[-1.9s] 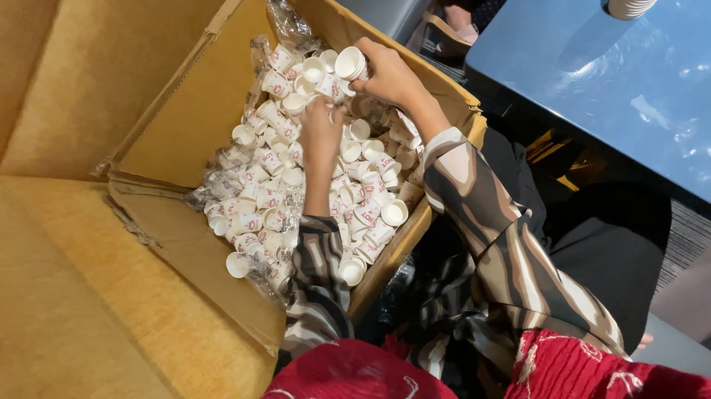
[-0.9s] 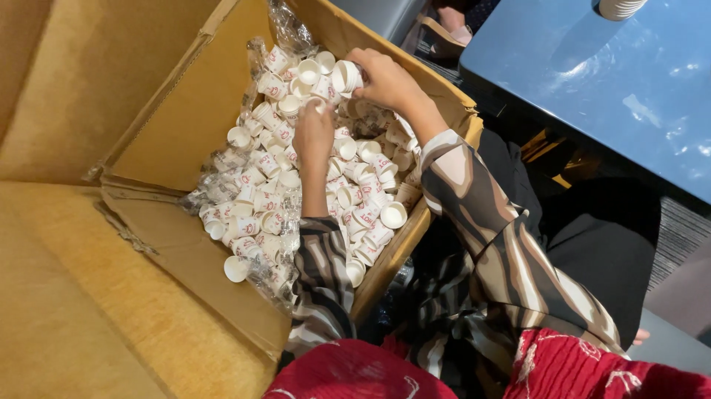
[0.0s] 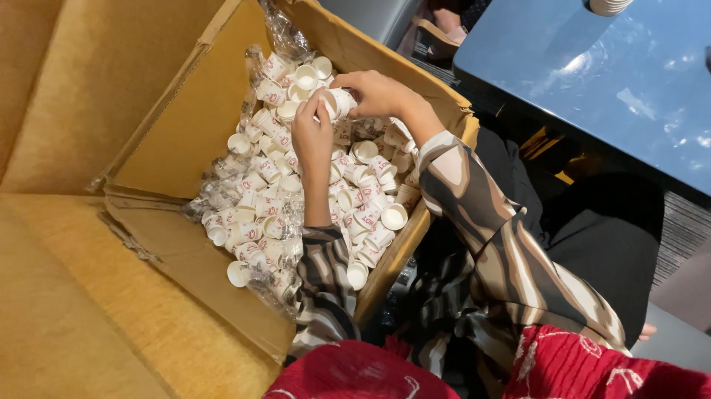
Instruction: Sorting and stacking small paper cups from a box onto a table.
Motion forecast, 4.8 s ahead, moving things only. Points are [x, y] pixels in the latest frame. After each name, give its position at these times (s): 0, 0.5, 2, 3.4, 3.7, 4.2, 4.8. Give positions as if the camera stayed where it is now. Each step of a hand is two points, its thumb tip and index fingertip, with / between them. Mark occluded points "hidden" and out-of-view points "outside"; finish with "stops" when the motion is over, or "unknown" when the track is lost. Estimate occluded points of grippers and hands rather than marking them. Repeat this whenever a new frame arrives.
left hand: [318, 101]/[319, 89] [316, 104]/[316, 88] [296, 125]/[292, 118] [318, 108]/[311, 111] [344, 155]/[335, 149] [286, 113]/[284, 112] [339, 138]/[334, 126]
right hand: [350, 115]/[329, 89] [350, 115]/[335, 85] [353, 106]/[344, 76] [349, 121]/[338, 91] [354, 110]/[346, 78] [357, 111]/[342, 85] [351, 111]/[340, 82]

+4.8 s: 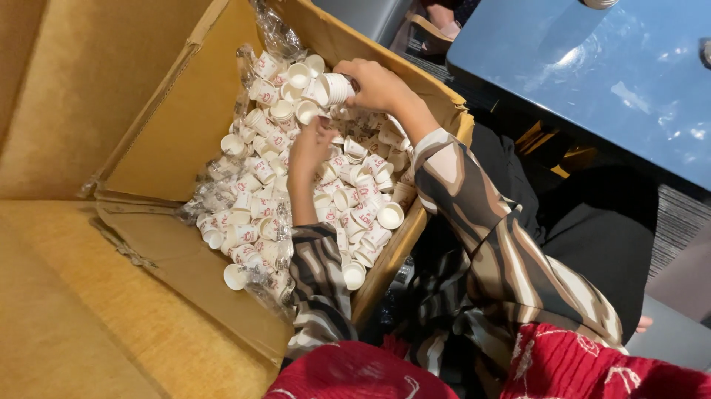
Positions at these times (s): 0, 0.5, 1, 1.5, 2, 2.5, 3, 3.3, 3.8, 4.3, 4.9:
stack of white paper cups: [338, 88] [338, 90] [333, 111] [333, 91] stops
small white paper cup: hidden [335, 139] [322, 118] hidden hidden hidden hidden hidden hidden hidden hidden
small white paper cup: hidden hidden hidden hidden hidden hidden hidden hidden hidden [358, 144] [307, 114]
left hand: [335, 133]/[330, 122] [329, 134]/[331, 129] [323, 121]/[320, 115] [361, 141]/[356, 142] [371, 152]/[357, 148] [372, 162]/[357, 147] [314, 131]/[309, 128] [362, 151]/[348, 134] [352, 155]/[345, 144] [355, 140]/[348, 135] [297, 117]/[293, 116]
right hand: [347, 105]/[335, 76] [348, 106]/[337, 76] [352, 115]/[330, 92] [350, 101]/[333, 73] stops

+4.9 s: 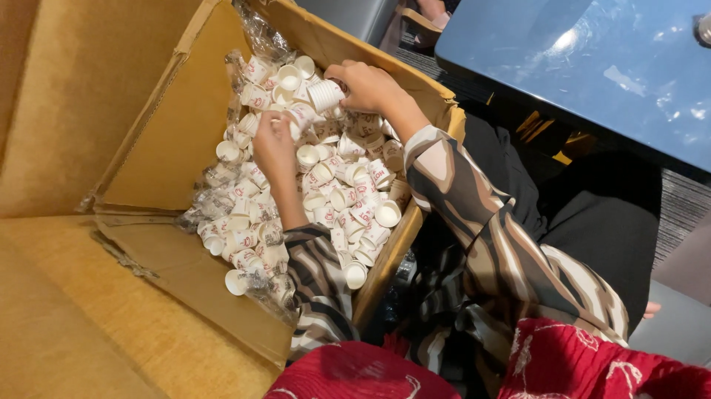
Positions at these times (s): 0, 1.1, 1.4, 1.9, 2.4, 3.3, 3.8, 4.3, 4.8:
stack of white paper cups: [327, 94] [338, 112] [329, 103] [332, 88] [333, 89] [331, 97] [331, 103] [330, 88] [333, 91]
small white paper cup: hidden hidden hidden [351, 147] [343, 138] [311, 118] [301, 104] hidden hidden
left hand: [291, 121]/[286, 121] [342, 131]/[338, 136] [322, 124]/[316, 106] [343, 141]/[343, 143] [332, 140]/[330, 139] [310, 117]/[311, 110] [289, 110]/[291, 109] [325, 131]/[307, 122] [300, 147]/[297, 144]
right hand: [343, 104]/[328, 77] [346, 107]/[333, 83] [341, 110]/[331, 80] [341, 110]/[324, 63] [341, 113]/[322, 68] [340, 118]/[314, 72] [348, 126]/[314, 80] [343, 105]/[325, 60] [343, 107]/[324, 66]

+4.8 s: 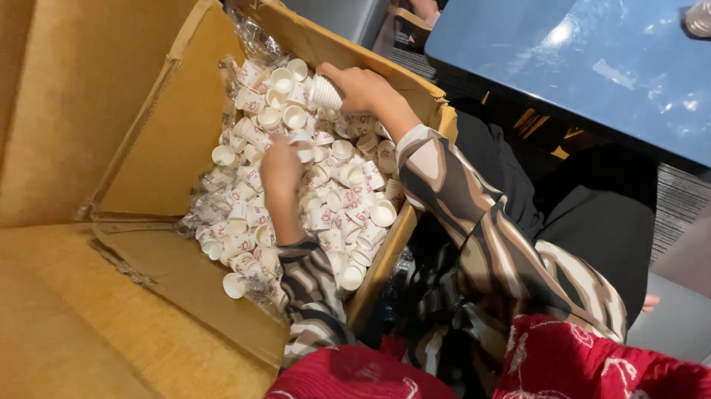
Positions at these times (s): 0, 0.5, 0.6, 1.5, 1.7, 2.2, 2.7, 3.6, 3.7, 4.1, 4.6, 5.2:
stack of white paper cups: [327, 93] [334, 125] [327, 118] [328, 100] [330, 100] [328, 99] [324, 98] [315, 91] [314, 87] [315, 83] [317, 95] [321, 111]
small white paper cup: [300, 143] [325, 135] [316, 126] hidden hidden hidden hidden hidden hidden hidden hidden hidden
small white paper cup: hidden hidden hidden hidden hidden [330, 159] [251, 105] [291, 83] [292, 78] hidden hidden hidden
small white paper cup: hidden hidden hidden hidden hidden hidden hidden hidden hidden [327, 137] [288, 113] [292, 111]
left hand: [295, 149]/[292, 147] [322, 136]/[312, 129] [317, 130]/[306, 124] [355, 190]/[349, 176] [359, 191]/[352, 177] [342, 170]/[330, 154] [261, 108]/[242, 88] [307, 107]/[290, 91] [304, 107]/[280, 93] [335, 135]/[316, 121] [298, 121]/[259, 78] [312, 120]/[298, 79]
right hand: [337, 109]/[317, 68] [338, 121]/[315, 105] [340, 119]/[317, 103] [347, 105]/[325, 84] [347, 105]/[326, 84] [346, 105]/[325, 84] [342, 108]/[320, 82] [332, 110]/[307, 80] [331, 107]/[306, 77] [329, 98]/[311, 64] [335, 105]/[309, 79] [331, 120]/[309, 102]

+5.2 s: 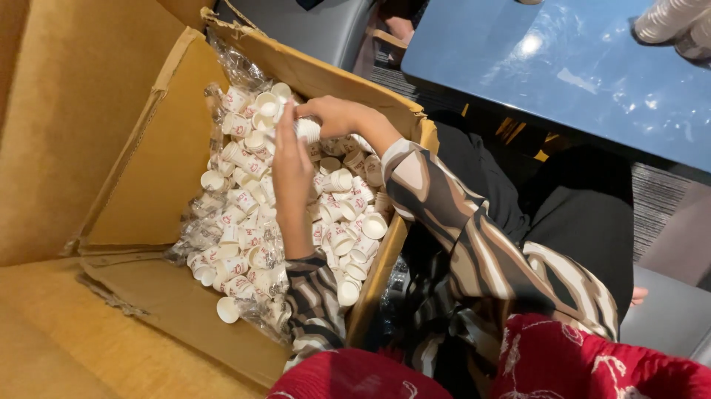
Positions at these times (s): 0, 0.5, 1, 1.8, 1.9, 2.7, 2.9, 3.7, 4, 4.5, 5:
stack of white paper cups: [307, 129] [299, 110] [304, 113] [303, 124] [301, 123] [303, 120] stops
small white paper cup: hidden hidden hidden [262, 138] [282, 131] hidden hidden hidden hidden hidden hidden
small white paper cup: hidden hidden hidden hidden hidden hidden hidden [297, 150] [284, 145] [281, 149] [277, 143]
left hand: [298, 138]/[281, 100] [264, 132]/[249, 115] [341, 171]/[335, 168] [248, 147]/[239, 139] [273, 141]/[263, 133] [305, 165]/[300, 158] [300, 169]/[291, 154] [288, 148]/[284, 147] [279, 145]/[272, 144] [275, 145]/[268, 144] [272, 145]/[268, 142]
right hand: [317, 136]/[294, 121] [317, 127]/[292, 104] [324, 120]/[299, 99] [324, 126]/[298, 107] [322, 132]/[297, 113] [322, 129]/[302, 106] stops

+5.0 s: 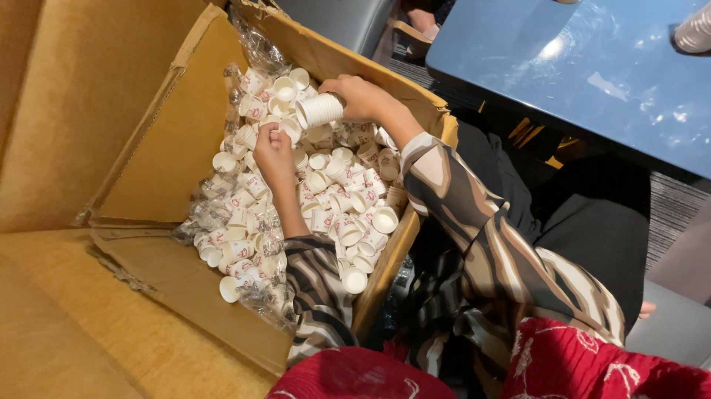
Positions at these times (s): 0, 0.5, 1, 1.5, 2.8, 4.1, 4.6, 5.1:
small white paper cup: [288, 131] [300, 121] hidden hidden hidden hidden hidden hidden
small white paper cup: hidden hidden hidden hidden [305, 161] [282, 116] [290, 104] [290, 106]
left hand: [283, 132]/[279, 128] [288, 119]/[286, 106] [320, 147]/[311, 140] [303, 139]/[291, 128] [302, 159]/[296, 151] [262, 120]/[261, 107] [287, 130]/[295, 127] [329, 153]/[325, 156]

